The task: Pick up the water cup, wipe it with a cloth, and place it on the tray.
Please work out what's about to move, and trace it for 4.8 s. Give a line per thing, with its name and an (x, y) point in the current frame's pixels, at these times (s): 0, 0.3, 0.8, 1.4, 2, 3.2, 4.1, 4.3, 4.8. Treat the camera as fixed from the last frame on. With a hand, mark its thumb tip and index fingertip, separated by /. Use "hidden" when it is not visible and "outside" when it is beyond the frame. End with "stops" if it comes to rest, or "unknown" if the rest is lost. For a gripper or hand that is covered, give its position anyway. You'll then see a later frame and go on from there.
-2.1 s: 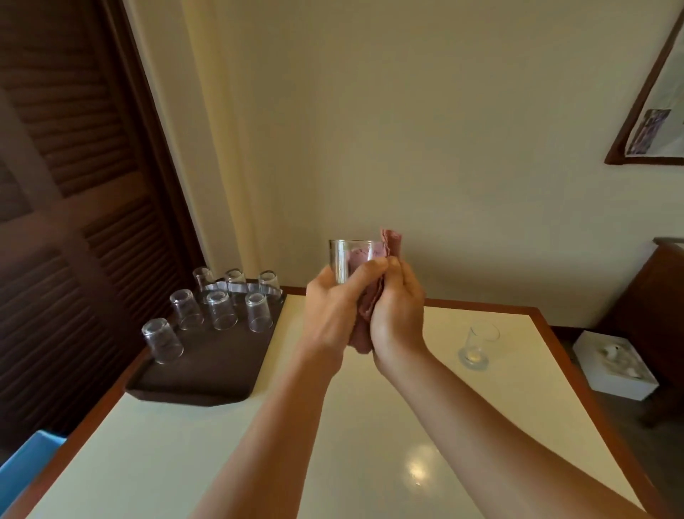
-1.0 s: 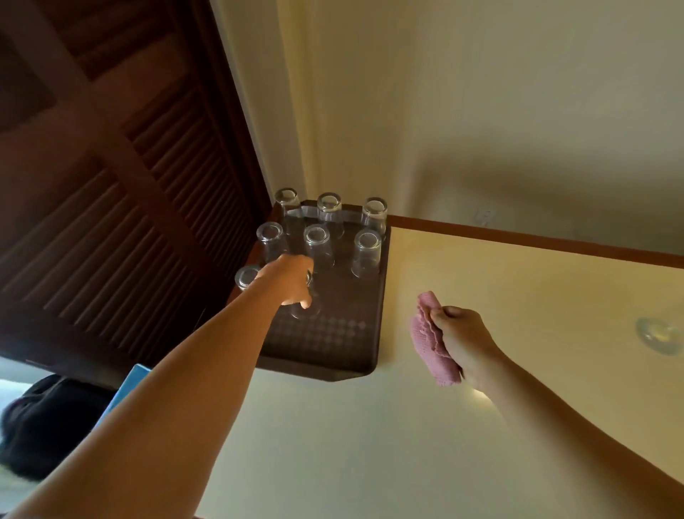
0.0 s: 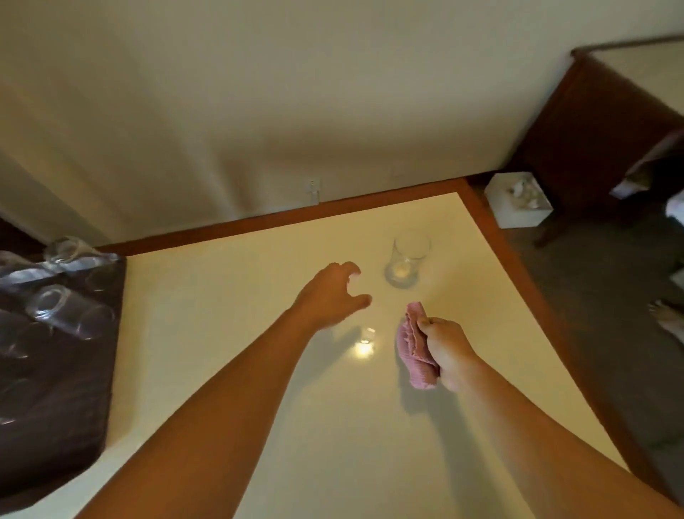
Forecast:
clear drinking glass: (407, 259) (413, 252) (386, 243) (153, 367) outside (201, 498) outside outside outside
pink cloth: (415, 347) (479, 328) (412, 270) outside outside hidden outside hidden outside
left hand: (373, 300)/(358, 272) (435, 264)/(404, 246) (378, 235)/(419, 245) (17, 422)/(180, 382) outside unknown
right hand: (420, 322)/(408, 328) (490, 309)/(475, 307) (411, 278)/(413, 233) outside/(85, 443) outside unknown

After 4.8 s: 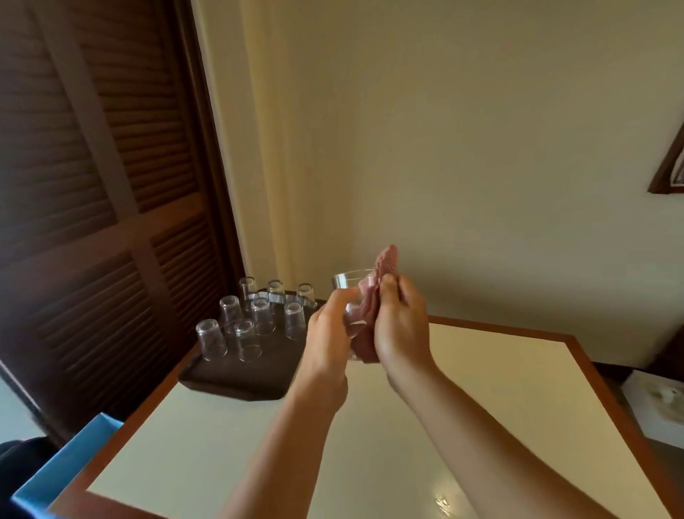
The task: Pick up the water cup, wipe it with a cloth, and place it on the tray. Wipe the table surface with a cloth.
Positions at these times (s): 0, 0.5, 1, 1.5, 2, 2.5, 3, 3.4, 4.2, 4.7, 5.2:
clear drinking glass: (354, 301) (290, 293) (261, 325) (280, 351) stops
pink cloth: (372, 304) (309, 342) (321, 359) (364, 393) (397, 395) (494, 434) (497, 438) (528, 451) (438, 377) (378, 365) (332, 363)
left hand: (360, 295)/(382, 310) (306, 276)/(295, 292) (264, 324)/(257, 309) (278, 350)/(283, 331) (323, 375)/(319, 364) (350, 401)/(346, 384) (347, 408)/(343, 389) (385, 385)/(377, 374) (399, 370)/(384, 356) (361, 351)/(347, 342) (324, 363)/(316, 360)
right hand: (384, 275)/(363, 278) (326, 329)/(305, 323) (338, 332)/(321, 341) (373, 367)/(366, 385) (379, 395)/(384, 388) (483, 417)/(485, 410) (482, 421)/(488, 411) (521, 443)/(529, 440) (439, 384)/(432, 370) (375, 375)/(366, 364) (327, 371)/(323, 365)

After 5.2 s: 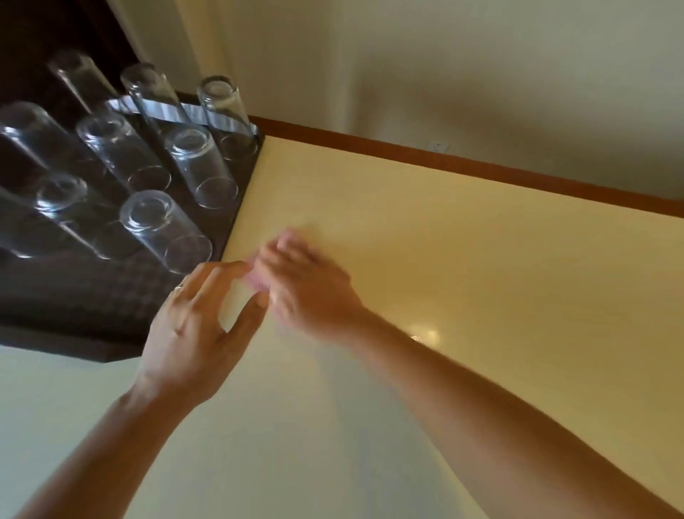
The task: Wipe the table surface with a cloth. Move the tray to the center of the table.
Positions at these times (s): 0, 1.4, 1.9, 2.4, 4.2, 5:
clear drinking glass: (85, 217) (85, 217) (85, 217) (85, 217) (85, 217) (114, 237)
clear drinking glass: (167, 232) (167, 232) (167, 232) (167, 232) (167, 232) (193, 248)
pink cloth: (286, 268) outside (527, 517) (539, 359) outside outside
dark brown tray: (102, 230) (102, 230) (102, 230) (102, 230) (102, 230) (163, 242)
left hand: (262, 297)/(249, 276) (356, 488)/(334, 397) (473, 439)/(433, 366) (467, 328)/(433, 286) outside outside
right hand: (276, 288)/(270, 266) outside/(355, 489) outside/(519, 477) (542, 382)/(528, 341) (192, 337)/(197, 342) (216, 322)/(216, 325)

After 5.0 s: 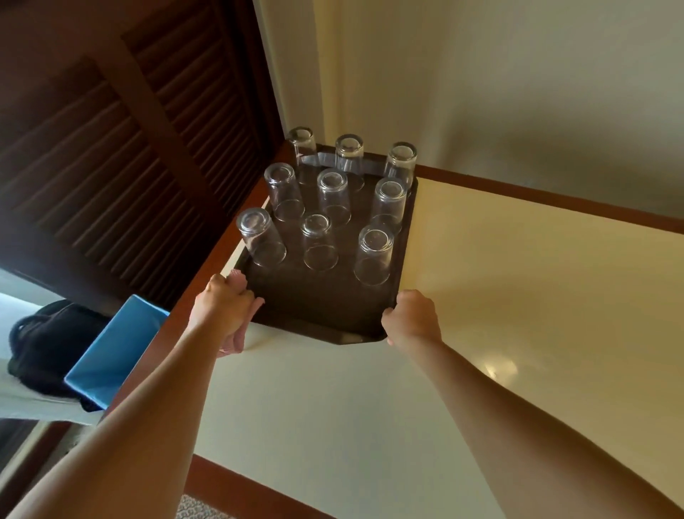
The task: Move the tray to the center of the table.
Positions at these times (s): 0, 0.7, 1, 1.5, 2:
clear drinking glass: (318, 243) (429, 329) (499, 356) (574, 365) (589, 369)
clear drinking glass: (374, 255) (492, 341) (560, 365) (628, 377) (638, 378)
pink cloth: (238, 317) (318, 386) (376, 418) (435, 430) (448, 437)
dark brown tray: (326, 250) (421, 313) (476, 334) (531, 342) (540, 343)
left hand: (245, 284)/(237, 288) (332, 353)/(316, 352) (393, 380)/(373, 379) (453, 393)/(429, 386) (471, 399)/(446, 401)
right hand: (393, 310)/(394, 311) (521, 431)/(519, 440) (601, 481)/(592, 483) (673, 495)/(663, 490) outside/(661, 475)

